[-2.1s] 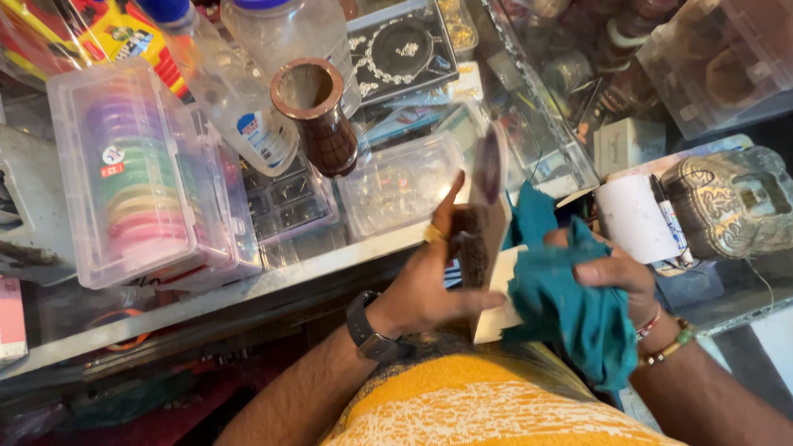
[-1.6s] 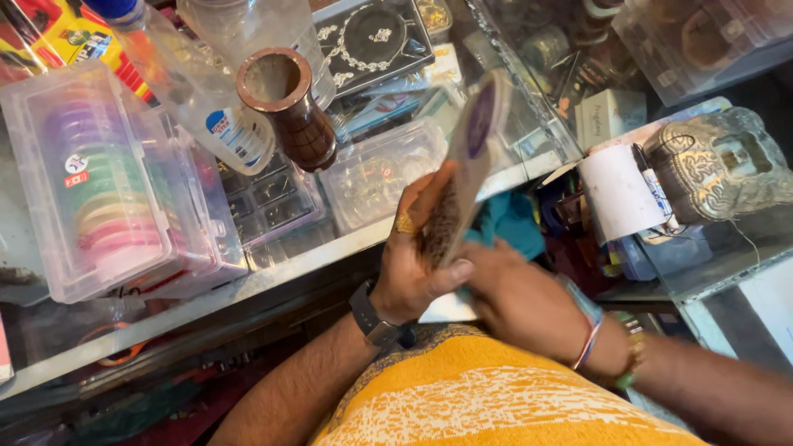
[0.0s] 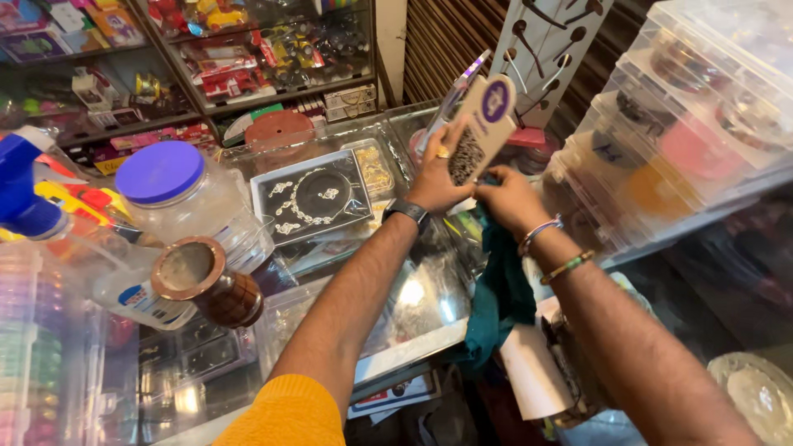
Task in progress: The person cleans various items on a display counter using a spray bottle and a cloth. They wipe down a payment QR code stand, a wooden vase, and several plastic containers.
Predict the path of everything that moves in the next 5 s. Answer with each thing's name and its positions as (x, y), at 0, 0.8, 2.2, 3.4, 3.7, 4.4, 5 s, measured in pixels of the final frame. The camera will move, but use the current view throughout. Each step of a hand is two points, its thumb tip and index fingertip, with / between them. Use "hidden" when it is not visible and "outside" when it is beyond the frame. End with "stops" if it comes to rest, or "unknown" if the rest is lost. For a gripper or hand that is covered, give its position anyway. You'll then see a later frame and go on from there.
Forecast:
white and purple QR code stand: (480, 134) (477, 143) (324, 243) stops
teal cloth: (498, 291) (488, 261) outside outside (256, 353) (282, 368) (295, 337)
brown wooden vase: (208, 285) (208, 285) (211, 337) (262, 381) (278, 409) (296, 431) (268, 445)
left hand: (478, 186)/(463, 119) (457, 185)/(462, 155) (141, 362)/(212, 342) (190, 389)/(268, 386) (215, 416)/(268, 386) (256, 405)/(300, 378) outside/(300, 406)
right hand: (477, 187)/(480, 178) (512, 158)/(500, 148) outside outside (264, 410)/(281, 346) outside/(296, 403) (317, 327)/(333, 257)

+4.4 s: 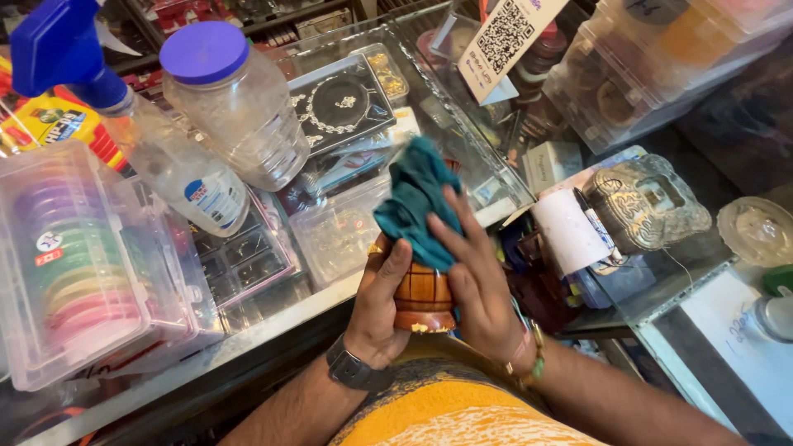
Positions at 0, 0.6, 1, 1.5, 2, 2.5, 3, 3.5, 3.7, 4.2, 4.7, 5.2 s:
teal cloth: (419, 204) (454, 147) (367, 336) (341, 260) (408, 351) (366, 320) (348, 233) (383, 329) (397, 334) (373, 223) (451, 284) (428, 252)
brown wooden vase: (424, 273) (410, 279) (362, 246) (314, 228) (318, 276) (316, 259) (347, 294) (324, 247) (321, 244) (355, 256) (340, 220) (384, 240)
left hand: (398, 243)/(419, 228) (375, 299)/(428, 247) (350, 290)/(335, 221) (303, 264)/(336, 234) (261, 271)/(317, 262) (284, 253)/(326, 233) (312, 263)/(344, 251) (335, 269)/(320, 216) (314, 263)/(314, 205) (335, 248)/(352, 224) (299, 201)/(314, 195) (375, 238)/(394, 213)
right hand: (456, 271)/(438, 231) (486, 122)/(490, 57) (404, 243)/(357, 256) (342, 273)/(333, 217) (420, 319)/(393, 300) (415, 367)/(376, 343) (371, 301)/(346, 257) (392, 278)/(370, 267) (394, 293)/(387, 285) (348, 200)/(347, 155) (451, 276)/(444, 250) (419, 152)/(384, 152)

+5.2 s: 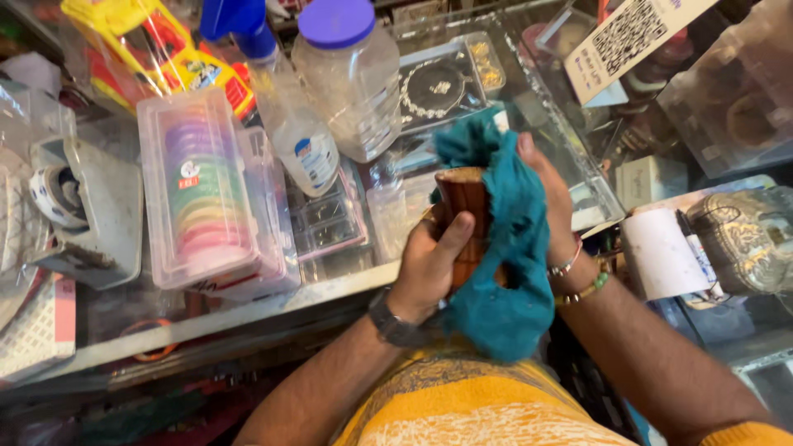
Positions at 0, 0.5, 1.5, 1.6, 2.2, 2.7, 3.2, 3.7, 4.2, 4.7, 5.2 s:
teal cloth: (508, 242) (569, 237) (506, 266) (515, 301) (510, 247) (582, 131) (465, 186) (516, 230) (602, 283) (729, 324) (755, 313)
brown wooden vase: (465, 223) (466, 204) (480, 265) (462, 321) (478, 264) (446, 230) (463, 241) (500, 192) (669, 134) outside outside
left hand: (465, 216)/(483, 197) (473, 245)/(449, 170) (487, 317)/(521, 274) (466, 348)/(529, 313) (488, 325)/(496, 275) (462, 300)/(466, 232) (470, 269)/(436, 205) (480, 183)/(504, 157) (666, 158)/(660, 120) outside outside
right hand: (521, 141)/(480, 137) (606, 202)/(564, 169) (526, 307)/(543, 244) (566, 301)/(563, 277) (522, 285)/(531, 235) (602, 117)/(582, 119) (483, 180)/(457, 192) (541, 270)/(530, 237) (633, 278)/(602, 258) (792, 319)/(747, 307) outside/(752, 290)

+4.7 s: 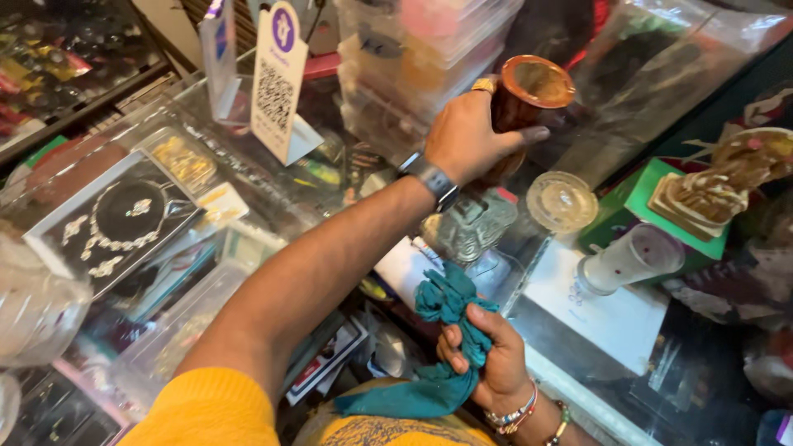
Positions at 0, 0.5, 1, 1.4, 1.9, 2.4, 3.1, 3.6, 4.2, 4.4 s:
teal cloth: (444, 334) (464, 305) (476, 255) (333, 260) outside (140, 438) outside outside outside outside
brown wooden vase: (523, 111) (514, 89) (503, 83) stops
clear spray bottle with blue trigger: outside outside outside outside outside outside (24, 394) outside (55, 430) (77, 416)
left hand: (540, 135)/(505, 86) (528, 111)/(496, 89) (506, 134)/(474, 113) (316, 269)/(308, 253) outside outside outside/(50, 432) outside outside outside
right hand: (475, 307)/(450, 311) (483, 283)/(458, 283) (518, 244)/(502, 263) (364, 282)/(347, 245) (129, 427)/(78, 430) (141, 387)/(102, 384) outside outside outside outside

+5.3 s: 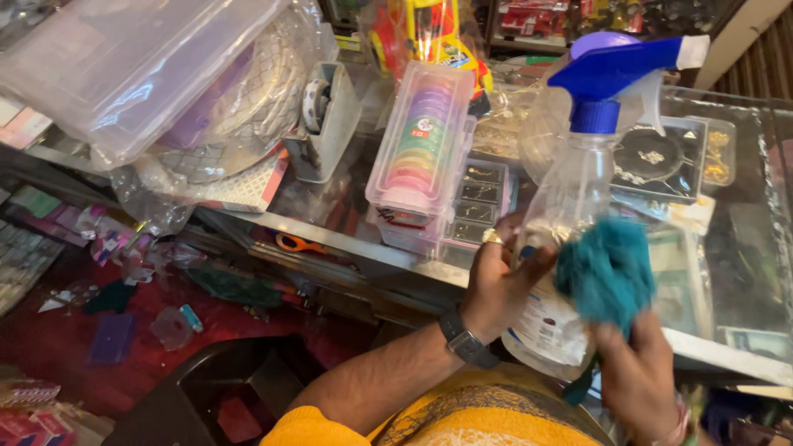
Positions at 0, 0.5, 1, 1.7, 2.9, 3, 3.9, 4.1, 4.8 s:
teal cloth: (607, 273) (629, 191) (593, 278) (648, 322) outside outside outside outside outside
clear spray bottle with blue trigger: (570, 223) (581, 226) (597, 227) (649, 208) outside outside outside outside hidden
left hand: (552, 249)/(546, 214) (617, 283)/(543, 196) (566, 258)/(598, 249) (660, 285)/(663, 201) outside outside outside outside outside
right hand: (600, 324)/(595, 280) (618, 241)/(611, 216) (603, 276)/(642, 214) (668, 334)/(649, 311) outside outside outside outside outside

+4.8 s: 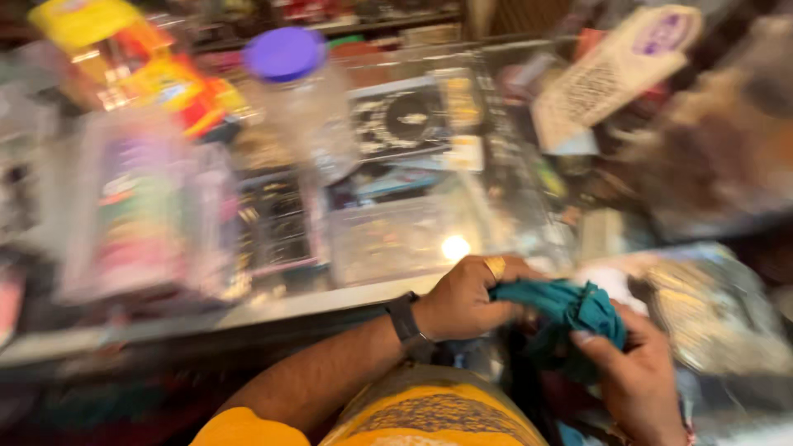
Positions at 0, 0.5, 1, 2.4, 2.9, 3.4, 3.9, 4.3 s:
teal cloth: (570, 320) (427, 184) (528, 183) (406, 170) (398, 132) (498, 198) (454, 306) (399, 272)
clear plastic jar with purple lid: (301, 105) (301, 105) (383, 164) (389, 205) (428, 227) (389, 223) (338, 214) (302, 201)
left hand: (535, 307)/(551, 276) (327, 194)/(249, 151) (399, 220)/(324, 133) (413, 256)/(331, 154) (441, 250)/(385, 166) (377, 239)/(332, 149) (308, 213)/(324, 172) (245, 205)/(265, 146)
right hand: (572, 331)/(565, 307) (453, 188)/(434, 163) (469, 250)/(504, 180) (402, 249)/(410, 177) (389, 143)/(418, 141) (494, 218)/(486, 182) (460, 299)/(449, 274) (404, 306)/(401, 255)

